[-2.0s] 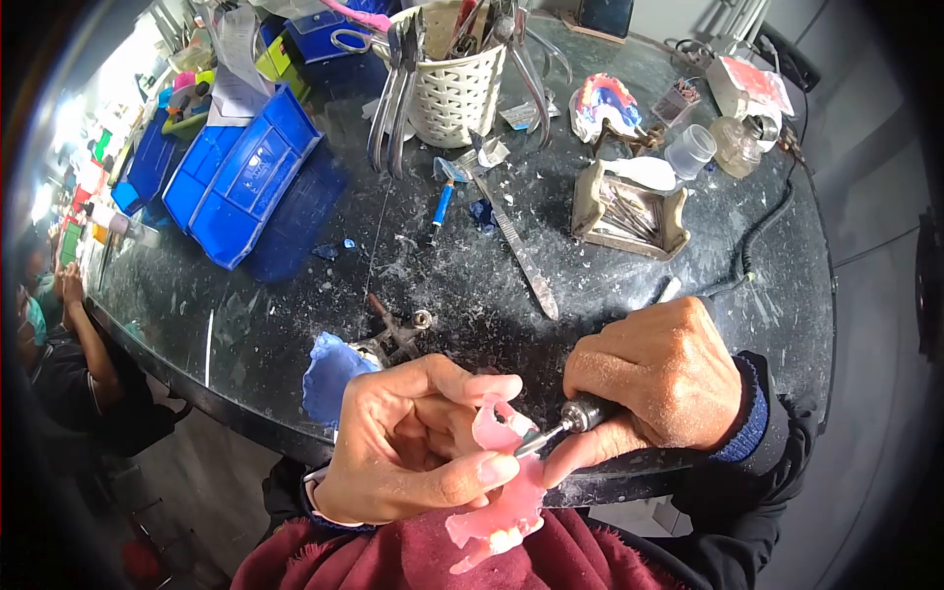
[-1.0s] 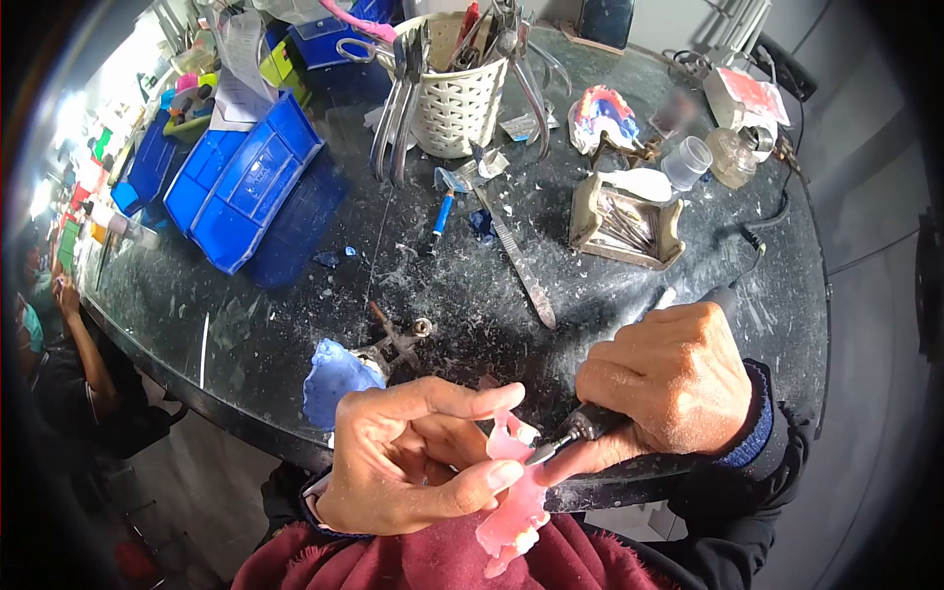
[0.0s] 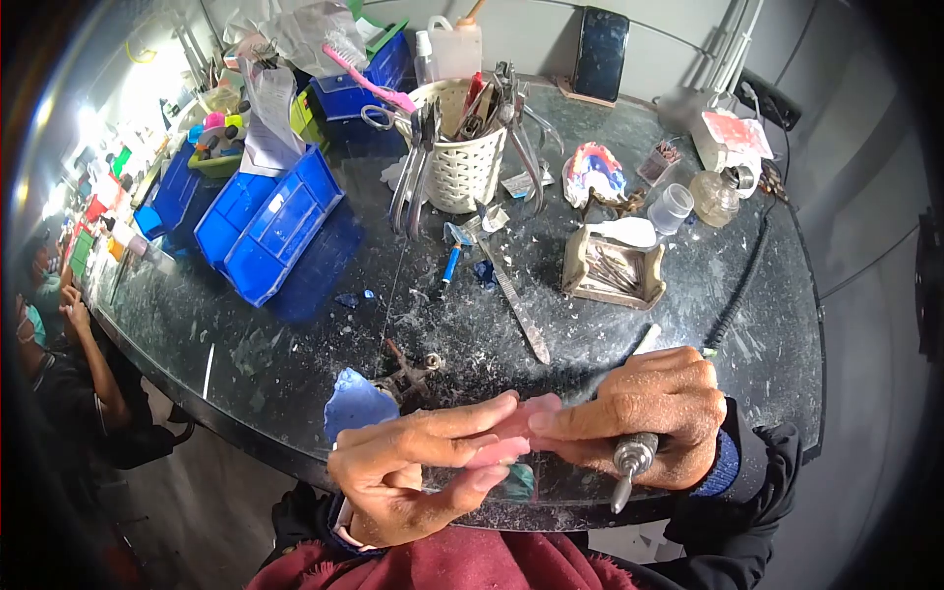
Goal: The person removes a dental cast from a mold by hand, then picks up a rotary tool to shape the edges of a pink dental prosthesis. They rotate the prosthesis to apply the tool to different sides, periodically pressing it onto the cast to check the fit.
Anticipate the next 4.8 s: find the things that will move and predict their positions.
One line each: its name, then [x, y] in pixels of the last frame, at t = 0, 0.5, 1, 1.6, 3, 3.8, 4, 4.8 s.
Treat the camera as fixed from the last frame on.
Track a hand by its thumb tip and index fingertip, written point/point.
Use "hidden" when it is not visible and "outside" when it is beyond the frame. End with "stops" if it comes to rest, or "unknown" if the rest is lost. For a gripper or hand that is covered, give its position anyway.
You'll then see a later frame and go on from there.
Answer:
pink partial denture: [516, 428] [526, 435] [535, 439] [534, 441] [541, 439] [524, 463] [527, 457] [519, 440]
corded rotary handpiece: [637, 448] [657, 453] [668, 461] [673, 462] [656, 420] [629, 445] [631, 441] [636, 441]
left hand: [500, 467]/[480, 453] [504, 504]/[489, 520] [510, 504]/[500, 515] [513, 492]/[511, 507] [504, 510]/[504, 513] [472, 484]/[437, 457] [489, 476]/[441, 429] [471, 471]/[471, 435]
right hand: [571, 462]/[545, 425] [561, 472]/[565, 432] [570, 469]/[576, 444] [579, 476]/[594, 450] [589, 452]/[579, 437] [551, 479]/[551, 459] [560, 470]/[560, 454] [557, 466]/[556, 429]

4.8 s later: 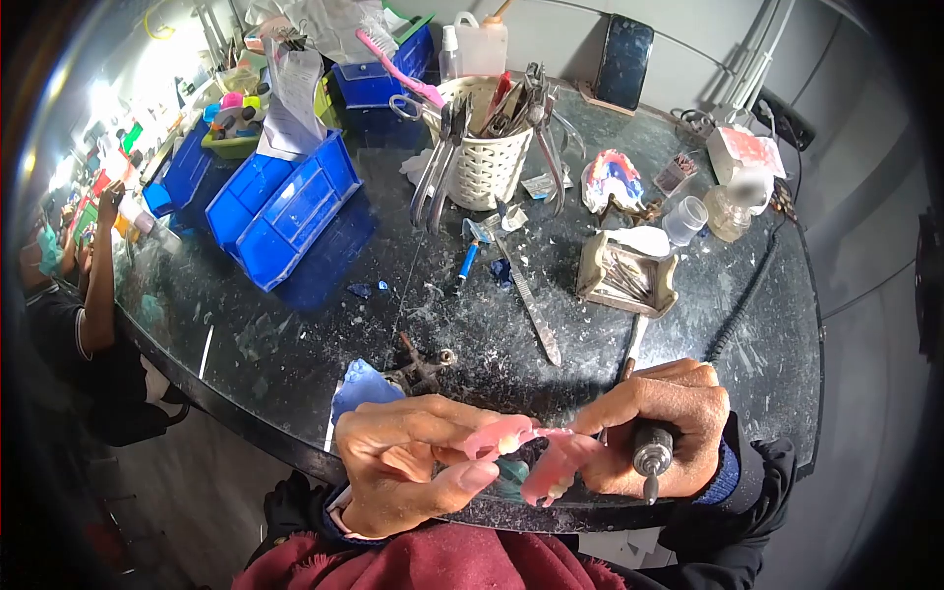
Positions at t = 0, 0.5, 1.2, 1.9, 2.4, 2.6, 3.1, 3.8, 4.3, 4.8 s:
pink partial denture: [538, 440] [540, 441] [539, 435] [534, 432] [534, 433] [524, 414] [490, 410] [526, 432] stops
corded rotary handpiece: [652, 444] [649, 439] [603, 439] [592, 441] [594, 444] [622, 430] [644, 467] [590, 446] [586, 446] [584, 453]
left hand: [489, 469]/[491, 432] [495, 479]/[511, 467] [509, 492]/[518, 472] [507, 486]/[509, 471] [511, 487]/[514, 472] [512, 481]/[523, 461] [507, 455]/[464, 395] [512, 458]/[499, 451] [515, 456]/[499, 455] [507, 447]/[507, 448]
right hand: [574, 466]/[576, 430] [589, 447]/[573, 406] [545, 490]/[598, 419] [542, 498]/[587, 432] [542, 490]/[585, 424] [548, 481]/[593, 414] [565, 458]/[548, 407] [532, 469]/[602, 434] [533, 464]/[599, 430] [532, 456]/[600, 435]

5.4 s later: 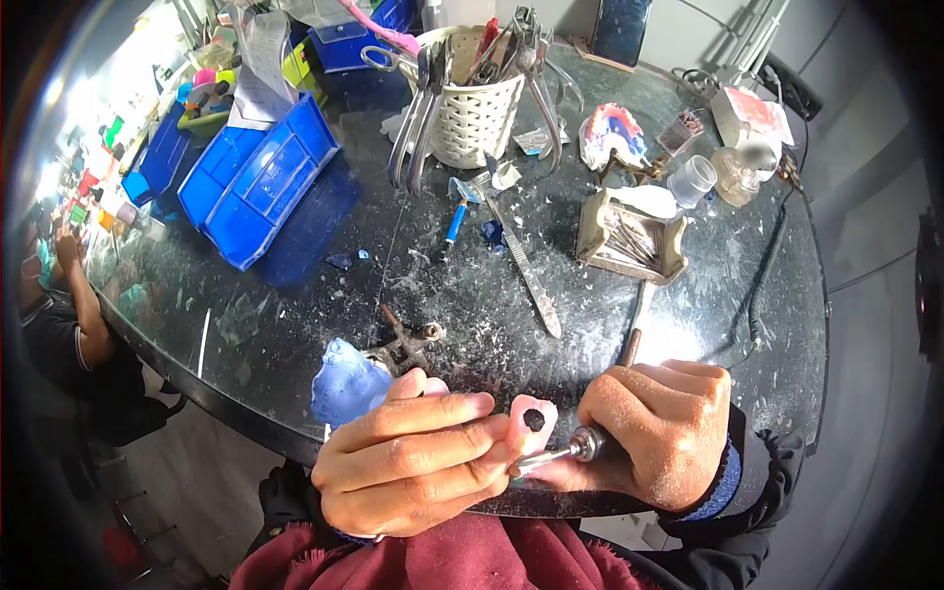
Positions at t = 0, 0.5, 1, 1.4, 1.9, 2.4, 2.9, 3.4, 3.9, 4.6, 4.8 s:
pink partial denture: [525, 435] [530, 438] [534, 447] [495, 409] [482, 432] [514, 410] [489, 403] [505, 398] [489, 401] [467, 437] [461, 450]
corded rotary handpiece: [594, 442] [598, 444] [677, 442] [658, 502] [631, 536] [633, 533] [622, 529] [616, 529] [640, 528] [618, 544] [642, 545]
left hand: [509, 452]/[499, 460] [511, 456]/[514, 457] [515, 464]/[515, 460] [525, 503]/[477, 438] [520, 515]/[508, 502] [488, 490]/[483, 469] [523, 492]/[514, 462] [472, 469]/[538, 403] [525, 498]/[489, 474] [444, 518]/[432, 527] [294, 491]/[342, 381]
right hand: [531, 456]/[608, 425] [537, 456]/[620, 426] [565, 503]/[588, 379] [593, 468]/[554, 441] [589, 488]/[538, 477] [577, 483]/[560, 466] [593, 480]/[547, 448] [596, 490]/[545, 448] [554, 475]/[556, 451] [573, 490]/[531, 479] [579, 497]/[536, 503]

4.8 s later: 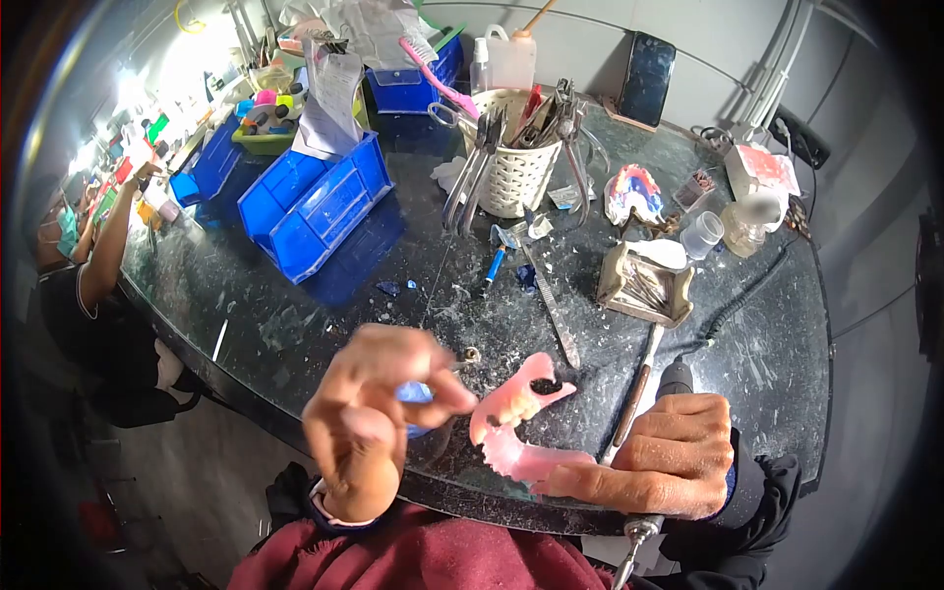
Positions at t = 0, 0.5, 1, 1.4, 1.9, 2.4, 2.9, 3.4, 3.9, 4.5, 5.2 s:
pink partial denture: [501, 437] [497, 468] [526, 443] [528, 441] [526, 440] [525, 441] [526, 440] [528, 440] [525, 451] [524, 452] [517, 445]
corded rotary handpiece: [645, 521] [651, 506] [619, 437] [600, 427] [597, 437] [592, 431] [591, 427] [592, 426] [597, 431] [595, 434] [596, 441]
left hand: [381, 444]/[423, 368] [432, 479]/[503, 380] [515, 516]/[497, 456] [519, 505]/[503, 447] [517, 503]/[500, 446] [513, 484]/[510, 445] [511, 489]/[512, 446] [509, 489]/[510, 447] [500, 493]/[502, 463] [510, 491]/[500, 461] [509, 492]/[495, 463]
right hand: [592, 485]/[561, 476] [591, 488]/[553, 486] [547, 492]/[607, 430] [540, 463]/[610, 428] [540, 466]/[604, 436] [543, 463]/[600, 429] [544, 459]/[601, 425] [545, 454]/[609, 424] [547, 464]/[605, 430] [544, 470]/[600, 431] [541, 469]/[588, 430]

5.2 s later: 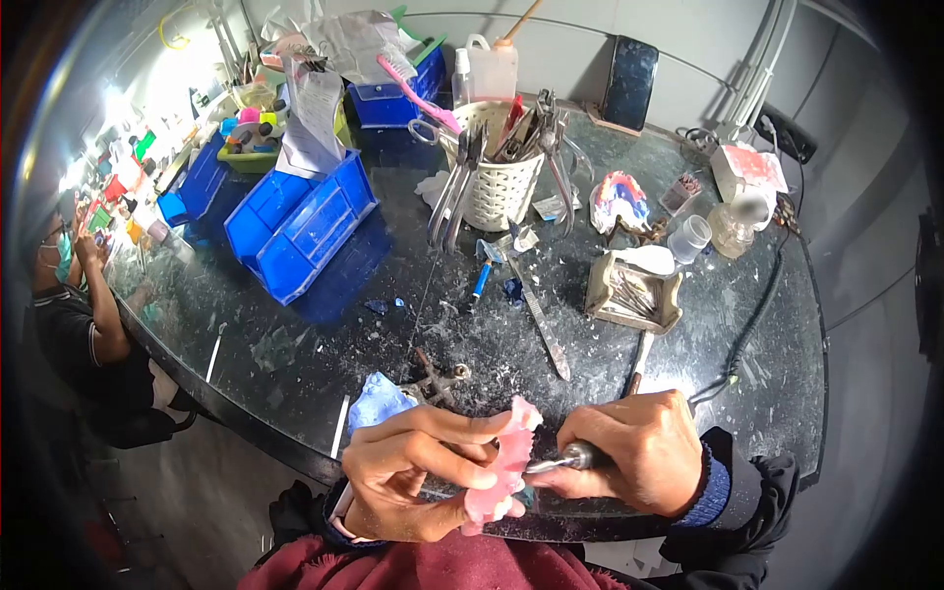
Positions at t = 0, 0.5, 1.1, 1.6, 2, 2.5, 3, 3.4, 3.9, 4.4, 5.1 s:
pink partial denture: [507, 463] [535, 461] [501, 491] [499, 481] [500, 474] [499, 476] [509, 472] [510, 484] [535, 479] [545, 458] [552, 463]
corded rotary handpiece: [587, 454] [649, 471] [615, 491] [577, 486] [576, 485] [574, 489] [625, 473] [631, 476] [651, 455] [647, 461] [654, 462]
left hand: [501, 508]/[485, 481] [538, 512]/[516, 424] [485, 480]/[458, 464] [467, 457]/[451, 468] [462, 469]/[445, 465] [466, 459]/[451, 473] [474, 465]/[456, 481] [505, 486]/[462, 502] [497, 521]/[478, 475] [497, 506]/[467, 477] [494, 511]/[486, 514]
right hand: [533, 484]/[579, 443] [577, 474]/[570, 440] [536, 539]/[593, 486] [517, 521]/[591, 479] [526, 523]/[580, 472] [527, 522]/[582, 473] [541, 526]/[546, 456] [565, 495]/[538, 469] [599, 465]/[560, 435] [573, 466]/[570, 437] [588, 474]/[564, 440]

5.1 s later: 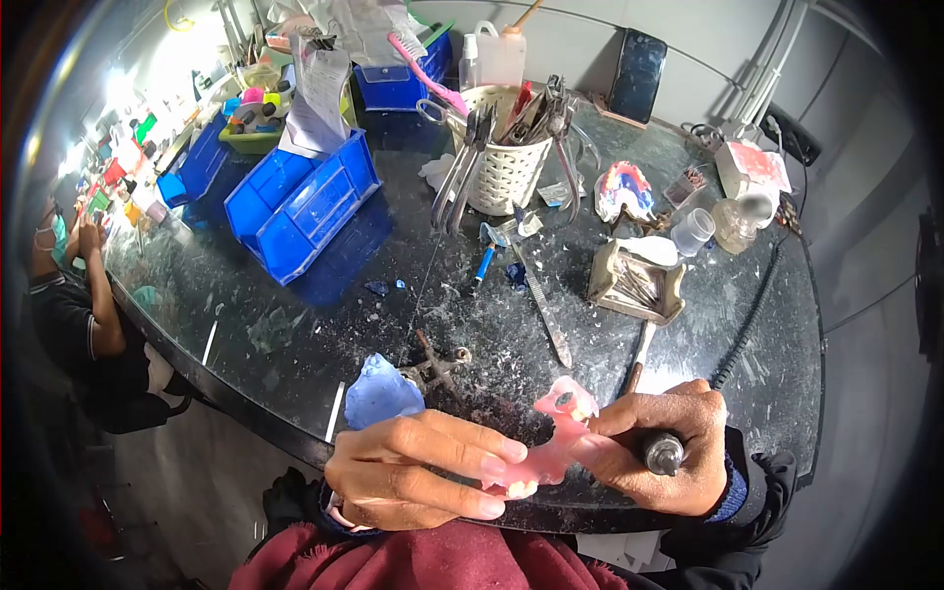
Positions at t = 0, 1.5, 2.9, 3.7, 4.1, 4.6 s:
pink partial denture: [558, 448] [481, 433] [474, 425] [475, 436] [478, 439] [473, 427]
corded rotary handpiece: [661, 450] [596, 478] [593, 470] [596, 469] [587, 474] [595, 470]
left hand: [496, 498]/[489, 500] [510, 491]/[512, 483] [511, 481]/[513, 476] stops
right hand: [594, 461]/[570, 425] [522, 512]/[581, 469] [527, 498]/[593, 458] [524, 506]/[588, 463] [521, 510]/[577, 468] [528, 494]/[595, 457]

